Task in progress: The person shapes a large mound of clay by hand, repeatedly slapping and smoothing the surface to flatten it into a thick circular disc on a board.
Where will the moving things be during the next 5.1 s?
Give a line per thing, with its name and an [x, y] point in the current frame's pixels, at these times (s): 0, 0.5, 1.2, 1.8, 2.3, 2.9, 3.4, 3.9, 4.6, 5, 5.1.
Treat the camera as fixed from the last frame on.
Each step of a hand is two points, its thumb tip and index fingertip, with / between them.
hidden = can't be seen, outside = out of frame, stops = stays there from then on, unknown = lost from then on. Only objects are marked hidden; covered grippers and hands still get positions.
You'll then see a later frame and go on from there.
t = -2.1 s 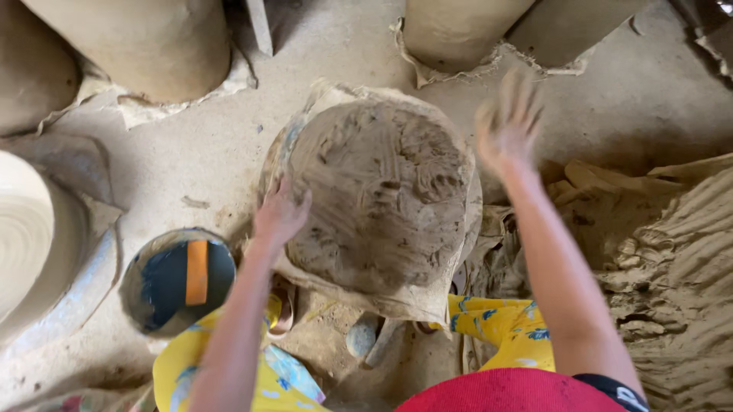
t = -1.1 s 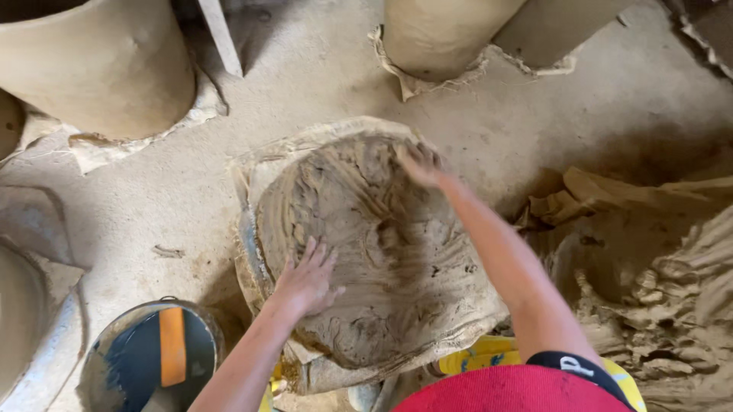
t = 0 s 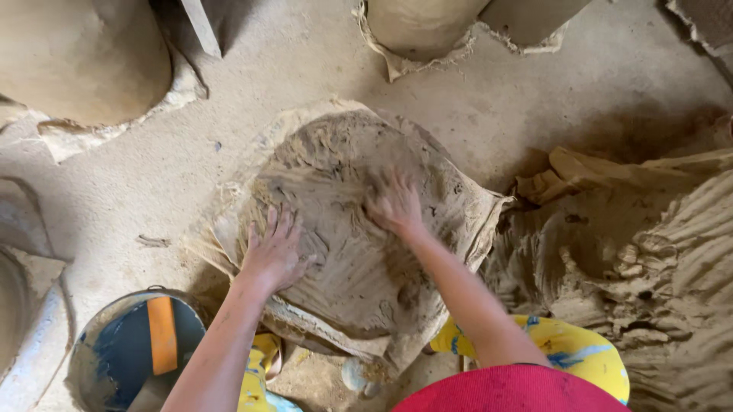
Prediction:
round clay slab on a sack-covered board: [353, 223] [361, 226] [352, 216] [348, 224] [345, 217] [355, 206] [343, 210] [338, 226] [339, 226] [339, 176] [346, 226]
left hand: [315, 259]/[299, 211] [314, 257]/[296, 213] [331, 315]/[297, 233] [348, 317]/[308, 245] [363, 311]/[312, 249] [322, 309]/[291, 233] [318, 283]/[292, 244] [351, 321]/[311, 253] [249, 275]/[204, 223] [221, 237]/[159, 181] [211, 222]/[133, 166]
right hand: [374, 166]/[390, 123] [421, 144]/[437, 114] [406, 73]/[423, 57] [387, 178]/[414, 142] [387, 206]/[392, 183] [359, 171]/[364, 146] [367, 151]/[375, 135] [360, 147]/[366, 123] [366, 253]/[378, 215] [386, 183]/[403, 145] [384, 224]/[397, 192]

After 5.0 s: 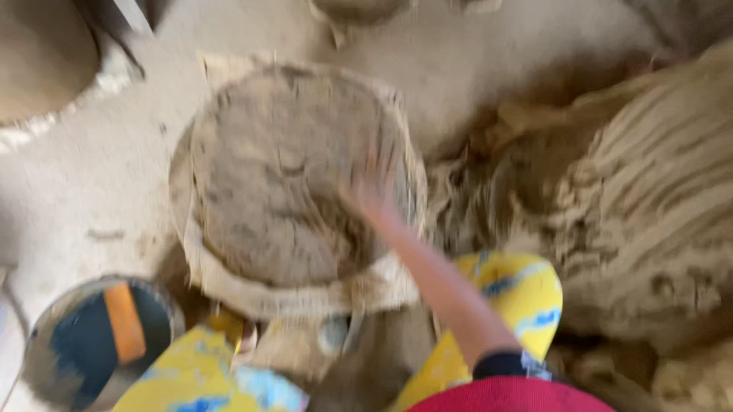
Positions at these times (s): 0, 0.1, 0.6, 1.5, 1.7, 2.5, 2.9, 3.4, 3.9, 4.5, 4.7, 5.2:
round clay slab on a sack-covered board: [298, 175] [308, 223] [321, 167] [318, 215] [312, 217] [311, 221] [306, 219] [308, 217] [318, 218] [320, 212] [317, 219] [315, 220]
left hand: [187, 237]/[121, 186] [176, 223]/[94, 172] [185, 236]/[51, 185] [292, 284]/[299, 245] [310, 300]/[300, 251] [296, 314]/[286, 240] [327, 320]/[292, 249] [340, 308]/[302, 245] [308, 309]/[284, 237] [334, 304]/[300, 244] [342, 303]/[299, 248] [318, 310]/[293, 235]
right hand: [341, 178]/[354, 144] [344, 218]/[353, 189] [355, 140]/[350, 121] [356, 194]/[363, 159] [412, 92]/[419, 82] [358, 173]/[365, 157] [351, 203]/[361, 177] [375, 134]/[390, 109] [358, 195]/[376, 164] [352, 196]/[368, 182] [386, 88]/[407, 63] [380, 92]/[389, 76]

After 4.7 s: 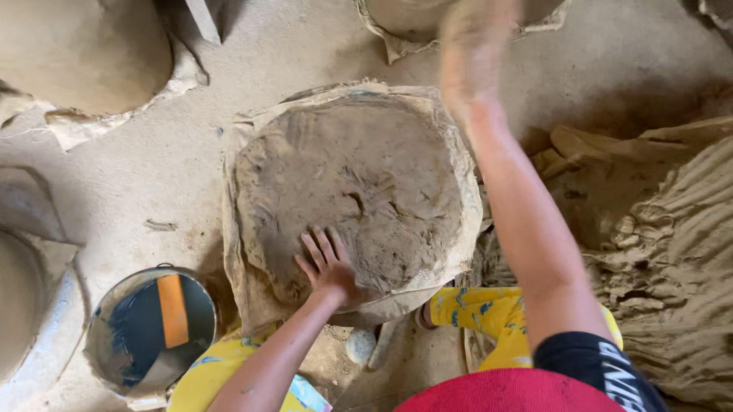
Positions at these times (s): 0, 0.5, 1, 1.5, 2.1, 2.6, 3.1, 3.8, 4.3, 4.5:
round clay slab on a sack-covered board: [347, 199] [345, 201] [342, 207] [344, 202] [356, 203] [347, 208] [358, 197] [350, 191] [350, 180] [354, 193]
left hand: [370, 288]/[328, 229] [344, 295]/[321, 216] [358, 298]/[328, 228] [350, 286]/[328, 215] [317, 261]/[322, 228] [347, 316]/[323, 239] [329, 292]/[309, 224] [317, 248]/[294, 199] [296, 238]/[267, 185] [286, 245]/[253, 193]
right hand: [431, 53]/[459, 21] [424, 56]/[435, 37] [406, 88]/[430, 69] [389, 138]/[397, 115] [407, 96]/[423, 59] [396, 95]/[414, 56] [424, 105]/[445, 63] [393, 191]/[399, 157] [400, 180]/[425, 146] [403, 163]/[418, 131]

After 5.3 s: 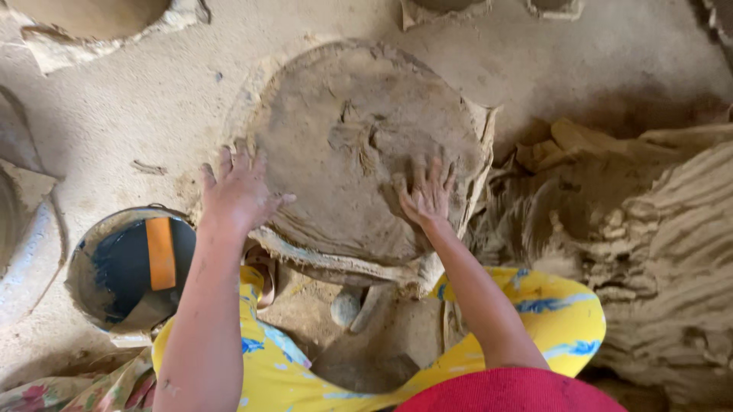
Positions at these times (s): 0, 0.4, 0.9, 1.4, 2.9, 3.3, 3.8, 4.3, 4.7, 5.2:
round clay slab on a sack-covered board: [366, 151] [370, 153] [365, 153] [361, 155] [352, 156] [362, 145] [356, 151] [354, 150] [349, 152] [356, 150]
left hand: [292, 198]/[259, 146] [297, 204]/[265, 149] [297, 206]/[266, 149] [300, 212]/[270, 156] [304, 215]/[276, 155] [306, 215]/[275, 155] [306, 214]/[276, 152] [309, 215]/[281, 153] [309, 215]/[281, 152] [308, 206]/[277, 148]
right hand: [410, 174]/[438, 144] [437, 136]/[462, 105] [420, 133]/[443, 96] [405, 140]/[425, 113] [393, 149]/[407, 112] [387, 184]/[393, 145] [388, 187]/[398, 146] [391, 180]/[404, 141] [386, 182]/[409, 145] [390, 184]/[407, 150]

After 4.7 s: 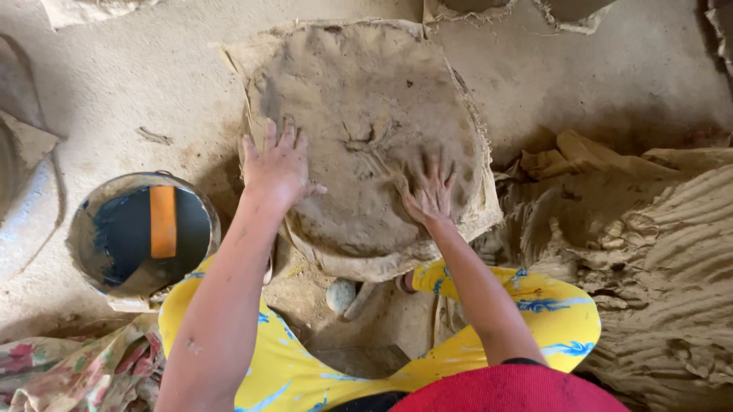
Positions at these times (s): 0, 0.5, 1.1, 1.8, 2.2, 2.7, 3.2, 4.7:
round clay slab on a sack-covered board: [366, 137] [373, 137] [372, 149] [377, 136] [371, 132] [371, 134] [379, 138] [381, 143]
left hand: [322, 194]/[301, 129] [322, 185]/[298, 125] [317, 183]/[292, 123] [317, 180]/[293, 119] [317, 179]/[293, 116] [313, 179]/[286, 114] [314, 179]/[290, 114] [317, 187]/[292, 121]
right hand: [398, 171]/[424, 138] [401, 174]/[421, 144] [402, 178]/[414, 149] [434, 143]/[436, 138] [400, 170]/[402, 145] [394, 174]/[394, 150] [402, 162]/[408, 140] [406, 141]/[422, 111]

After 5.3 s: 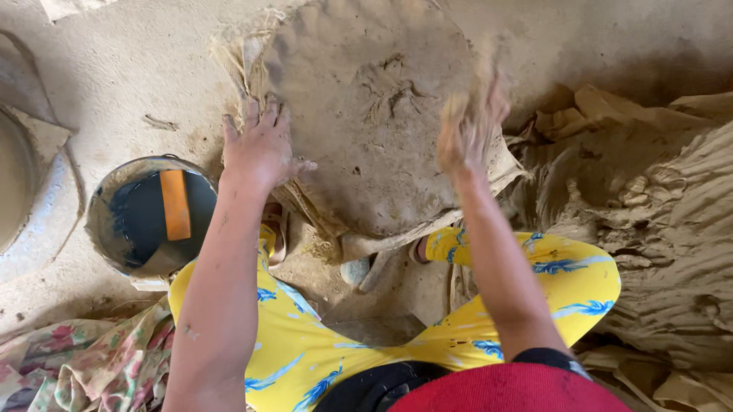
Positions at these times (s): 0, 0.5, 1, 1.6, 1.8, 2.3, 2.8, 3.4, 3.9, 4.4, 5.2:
right hand: [447, 112]/[476, 81] [427, 140]/[452, 109] [459, 107]/[476, 69] [426, 146]/[447, 119] [415, 146]/[427, 120] [404, 160]/[417, 127] [405, 152]/[410, 137] [431, 132]/[432, 105] [407, 156]/[423, 123] [416, 146]/[422, 114] [411, 145]/[427, 112]

